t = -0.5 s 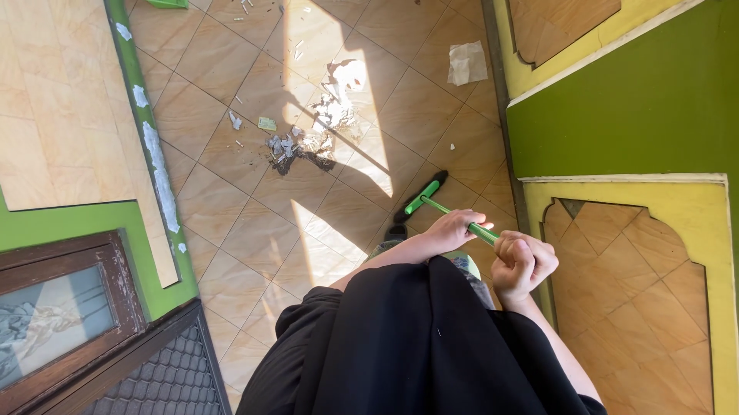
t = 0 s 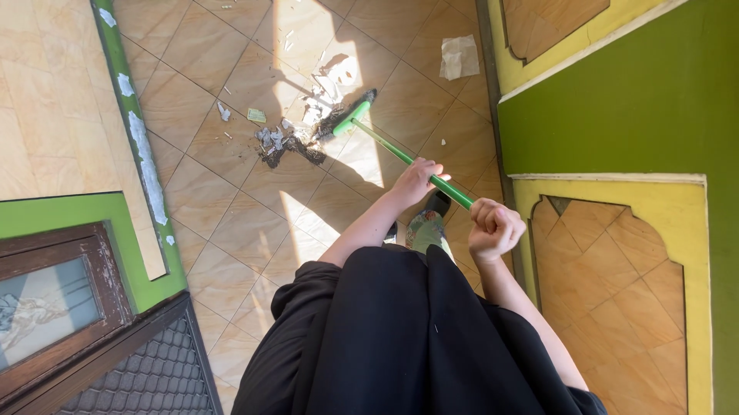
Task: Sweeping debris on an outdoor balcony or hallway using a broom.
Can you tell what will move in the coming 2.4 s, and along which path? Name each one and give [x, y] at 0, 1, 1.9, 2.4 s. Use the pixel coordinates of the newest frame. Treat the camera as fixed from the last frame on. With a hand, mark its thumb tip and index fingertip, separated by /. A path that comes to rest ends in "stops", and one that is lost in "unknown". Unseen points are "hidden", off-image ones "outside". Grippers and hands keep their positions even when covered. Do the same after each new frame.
green broom with black bristles: [398, 153] [435, 130] [492, 100] [585, 142]
left hand: [449, 178]/[431, 179] [473, 160]/[462, 162] [521, 136]/[516, 134] [587, 186]/[590, 178]
right hand: [500, 211]/[494, 232] [552, 183]/[543, 206] [626, 143]/[611, 163] [683, 157]/[671, 176]

